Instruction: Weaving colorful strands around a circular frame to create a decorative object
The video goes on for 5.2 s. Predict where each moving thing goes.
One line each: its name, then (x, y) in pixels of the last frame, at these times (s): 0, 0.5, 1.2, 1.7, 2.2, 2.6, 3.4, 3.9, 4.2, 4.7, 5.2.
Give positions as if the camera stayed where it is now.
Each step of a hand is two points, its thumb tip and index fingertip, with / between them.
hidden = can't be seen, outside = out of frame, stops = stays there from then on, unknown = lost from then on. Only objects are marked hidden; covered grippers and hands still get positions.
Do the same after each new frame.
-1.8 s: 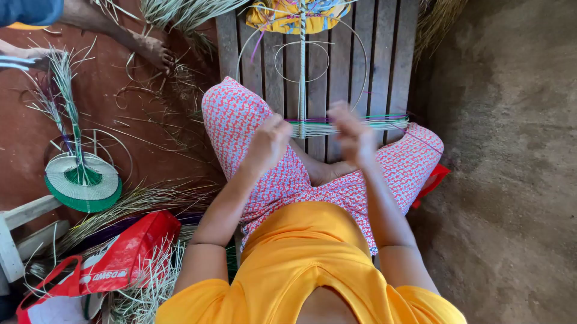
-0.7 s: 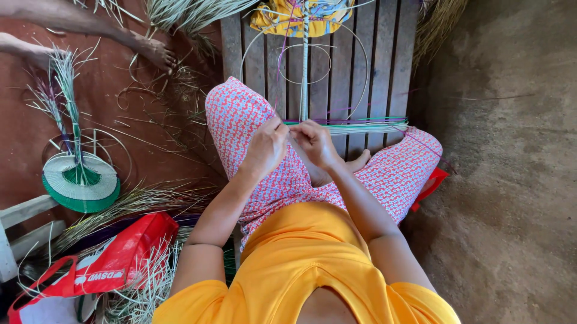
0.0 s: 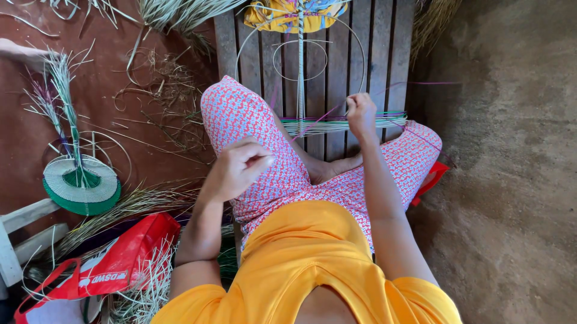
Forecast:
thin purple strand: (329, 113) (274, 102) (312, 112) (333, 114) (338, 117) (269, 93) (322, 134) (337, 133) (335, 129) (259, 114) (291, 123)
left hand: (271, 157)/(272, 161) (274, 115)/(279, 107) (291, 132)/(290, 132) (274, 154)/(274, 159) (235, 155)/(233, 164) (261, 129)/(261, 128) (151, 113)/(151, 118) (288, 128)/(284, 127) (277, 127)/(278, 129) (187, 120)/(181, 124) (188, 116)/(177, 111)
right hand: (349, 98)/(347, 100) (313, 112)/(310, 112) (312, 110)/(310, 110) (370, 88)/(371, 89) (426, 81)/(423, 83) (270, 136)/(269, 128) (467, 149)/(483, 154) (290, 129)/(280, 120) (286, 132)/(283, 129) (324, 103)/(325, 105) (288, 125)/(288, 123)

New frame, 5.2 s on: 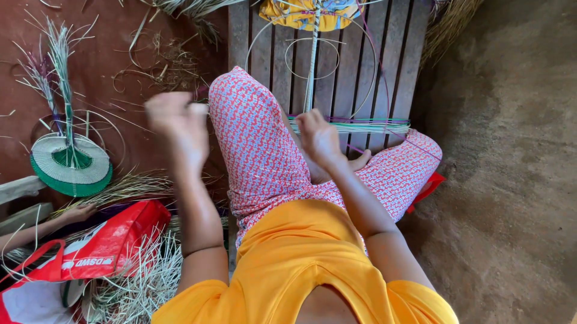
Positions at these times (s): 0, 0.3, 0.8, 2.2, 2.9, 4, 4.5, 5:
thin purple strand: (302, 121) (326, 144) (312, 127) (292, 128) (332, 119) (305, 125) (293, 133) (303, 130)
left hand: (198, 104)/(189, 98) (274, 129)/(282, 124) (276, 138)/(277, 140) (277, 149)/(274, 152) (262, 143)/(262, 147) (236, 164)/(236, 166) (280, 140)/(287, 121) (295, 137)/(296, 141)
right hand: (297, 123)/(298, 121) (279, 132)/(283, 132) (291, 120)/(290, 123) (301, 124)/(300, 126) (381, 113)/(394, 98) (338, 106)/(340, 107) (301, 134)/(302, 135) (309, 121)/(309, 124)

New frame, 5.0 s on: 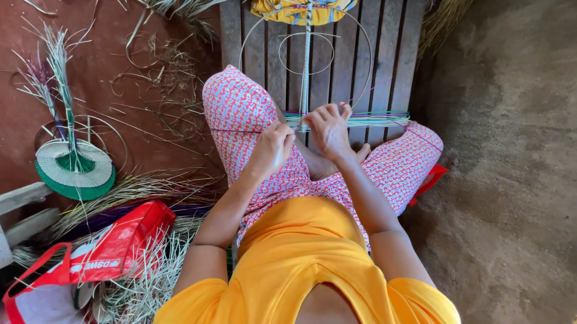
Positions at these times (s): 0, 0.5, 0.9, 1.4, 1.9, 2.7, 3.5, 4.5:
thin purple strand: (299, 128) (309, 136) (330, 120) (289, 144) (315, 133) (340, 103) (310, 83) (301, 113)
left hand: (291, 135)/(293, 140) (286, 158)/(287, 161) (275, 155)/(277, 158) (287, 148)/(287, 148) (265, 162)/(269, 165) (200, 108)/(197, 111) (239, 97)/(240, 97) (281, 101)/(279, 105)
right hand: (306, 119)/(306, 121) (352, 97)/(352, 99) (401, 79)/(396, 82) (297, 143)/(288, 142) (413, 93)/(399, 90) (512, 106)/(505, 98) (421, 118)/(470, 93) (315, 115)/(313, 116)

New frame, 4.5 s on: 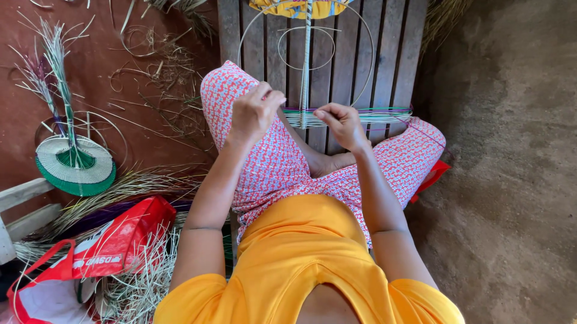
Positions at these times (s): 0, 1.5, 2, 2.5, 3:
thin purple strand: (302, 110) (309, 112) (308, 109) (307, 108) (299, 93)
left hand: (281, 98)/(279, 102) (300, 98)/(302, 98) (300, 95)/(301, 100) (300, 97)/(300, 103) (257, 61)/(259, 59)
right hand: (316, 111)/(314, 113) (317, 103)/(314, 103) (314, 102)/(311, 100) (310, 103)/(308, 101) (311, 105)/(310, 106)

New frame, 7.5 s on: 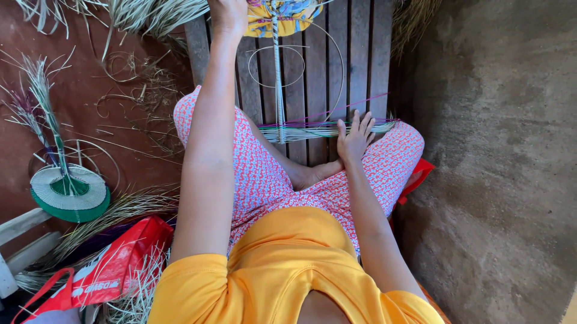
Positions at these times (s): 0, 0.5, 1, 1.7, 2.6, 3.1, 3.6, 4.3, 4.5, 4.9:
thin purple strand: hidden hidden outside (288, 113) (280, 132) (294, 149) (272, 144) (283, 152) (283, 155) (263, 154)
right hand: (338, 121)/(357, 109) (339, 120)/(357, 109) (342, 118)/(366, 107) (379, 111)/(376, 117) (279, 142)/(279, 141) (332, 113)/(334, 115) (274, 150)/(273, 148) (307, 120)/(309, 121) (315, 117)/(316, 109) (264, 157)/(264, 155)

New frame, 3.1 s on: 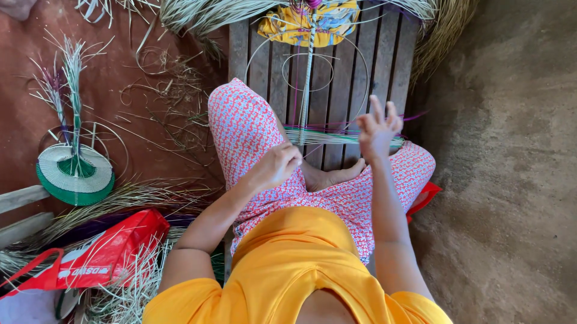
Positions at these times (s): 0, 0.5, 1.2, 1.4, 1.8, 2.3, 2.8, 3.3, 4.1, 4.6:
thin purple strand: (320, 146) (301, 138) (309, 148) (309, 150) (292, 145) (295, 144) (285, 130) (293, 142) stops
left hand: (299, 159)/(295, 163) (297, 146)/(294, 147) (293, 166)/(290, 169) (288, 165)/(285, 168) (288, 151)/(286, 150) (244, 163)/(243, 165) (258, 136)/(264, 123) (291, 150)/(288, 155) (287, 149)/(285, 151) (290, 152)/(288, 156)
right hand: (357, 119)/(359, 121) (301, 144)/(300, 142) (332, 123)/(334, 125) (340, 121)/(343, 114) (292, 148)/(292, 146) (346, 118)/(348, 122) (294, 140)/(297, 138) (312, 128)/(313, 129) (308, 143)/(303, 133) (307, 136)/(306, 141)

